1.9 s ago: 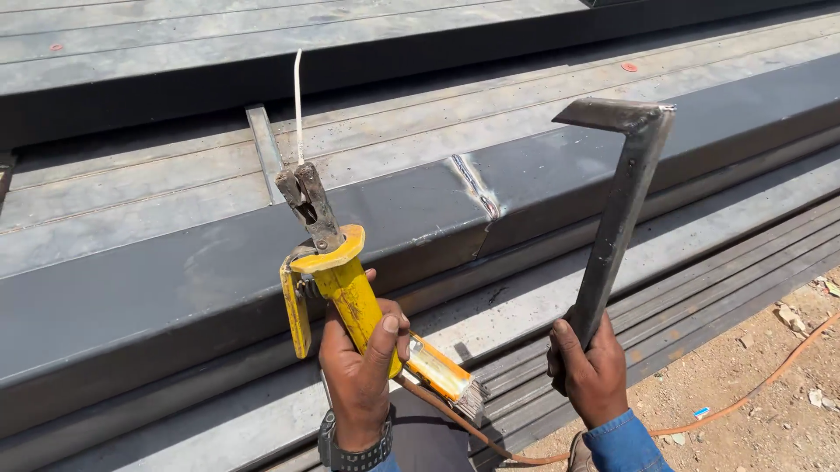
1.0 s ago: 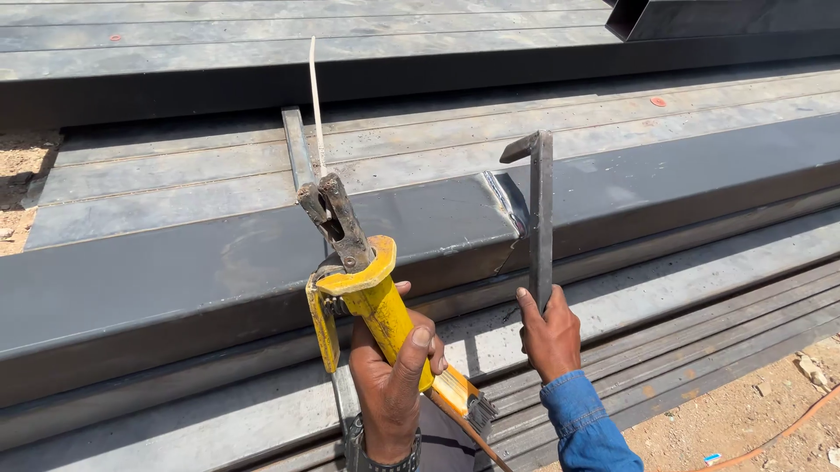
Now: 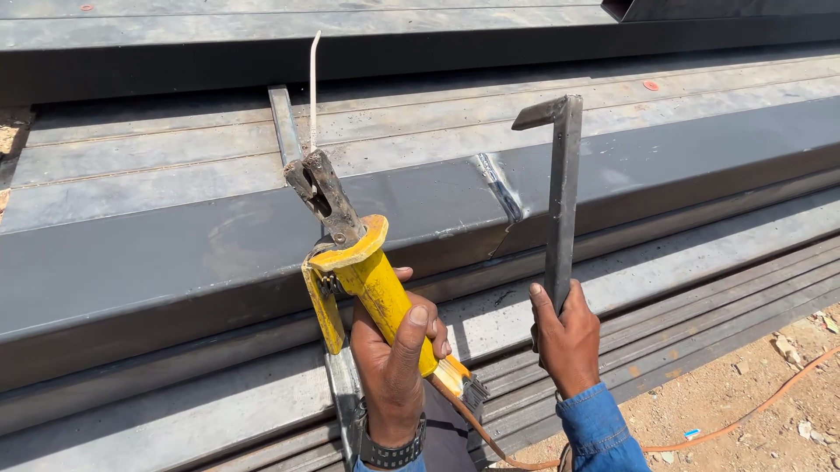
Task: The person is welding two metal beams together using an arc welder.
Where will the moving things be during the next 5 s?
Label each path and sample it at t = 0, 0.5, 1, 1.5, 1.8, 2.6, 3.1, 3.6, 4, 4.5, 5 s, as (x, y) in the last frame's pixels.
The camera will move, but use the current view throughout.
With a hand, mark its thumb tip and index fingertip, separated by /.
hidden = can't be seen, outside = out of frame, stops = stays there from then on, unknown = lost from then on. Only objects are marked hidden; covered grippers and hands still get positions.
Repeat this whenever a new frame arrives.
L-shaped steel chipping hammer: (562, 216) (580, 239) (581, 250) (581, 250) (554, 255) (572, 244) (557, 252) (554, 253) (557, 257) (562, 268) (622, 289)
right hand: (533, 290)/(543, 309) (540, 304)/(546, 323) (538, 316)/(545, 336) (534, 313)/(540, 333) (525, 314)/(528, 333) (530, 307)/(532, 325) (542, 304)/(543, 329) (537, 320)/(541, 343) (539, 324)/(542, 345) (542, 341)/(545, 363) (565, 349)/(563, 369)

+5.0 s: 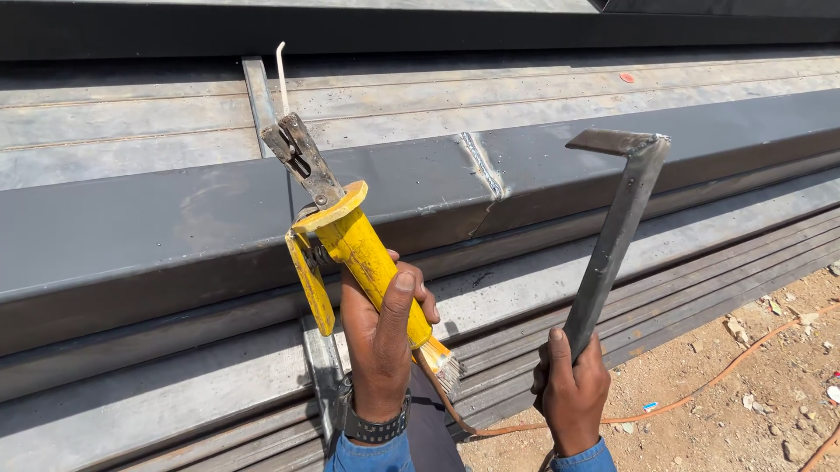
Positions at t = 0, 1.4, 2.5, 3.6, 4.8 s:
yellow electrode holder with welding rod: (341, 228) (336, 228) (357, 246) (367, 245) hidden
L-shaped steel chipping hammer: (606, 262) (533, 277) (536, 212) (497, 301) (497, 301)
left hand: (404, 273)/(395, 256) (400, 273)/(391, 257) (406, 273)/(395, 261) (421, 258)/(395, 247) unknown
right hand: (551, 323)/(548, 342) (520, 331)/(519, 342) (542, 254)/(539, 272) (462, 258)/(410, 247) unknown

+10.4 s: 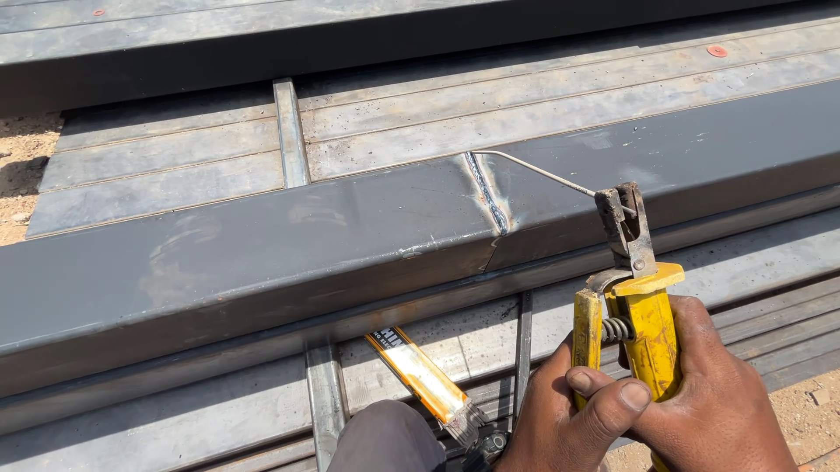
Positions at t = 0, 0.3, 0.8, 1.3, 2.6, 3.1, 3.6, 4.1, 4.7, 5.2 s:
right hand: (587, 372)/(652, 307) (585, 373)/(647, 315) stops

